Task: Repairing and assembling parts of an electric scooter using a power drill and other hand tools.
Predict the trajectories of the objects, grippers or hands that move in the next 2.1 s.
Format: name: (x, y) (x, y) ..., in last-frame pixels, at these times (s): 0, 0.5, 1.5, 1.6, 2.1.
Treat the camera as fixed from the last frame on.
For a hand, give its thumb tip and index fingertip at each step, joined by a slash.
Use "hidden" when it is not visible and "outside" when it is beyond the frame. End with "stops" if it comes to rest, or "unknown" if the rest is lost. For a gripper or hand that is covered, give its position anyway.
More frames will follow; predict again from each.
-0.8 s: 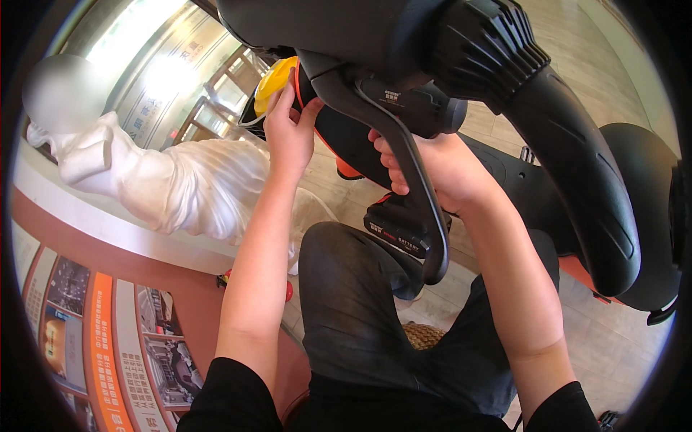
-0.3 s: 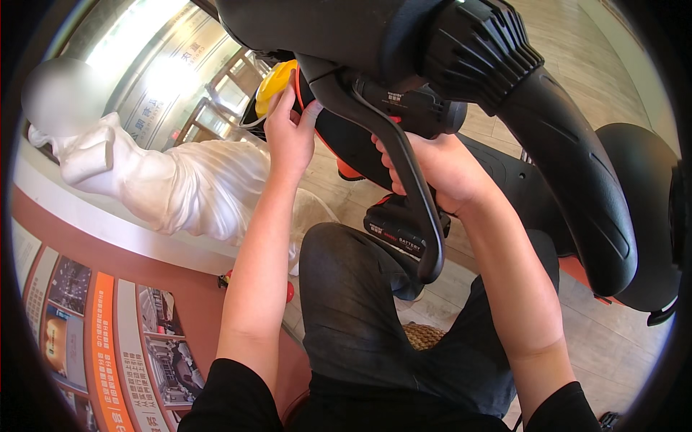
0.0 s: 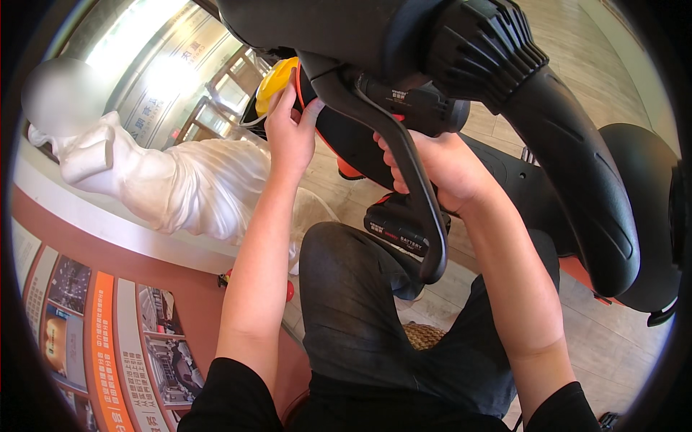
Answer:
black cordless power drill: (422, 146) (466, 169) (488, 217) (501, 212) (489, 239)
left hand: (320, 100)/(296, 70) (318, 154)/(305, 137) (392, 200)/(390, 200) (408, 196)/(402, 200) (413, 188)/(403, 191)
right hand: (383, 129)/(375, 142) (440, 175)/(436, 181) (477, 210)/(476, 209) (487, 210)/(486, 210) (483, 209)/(482, 210)

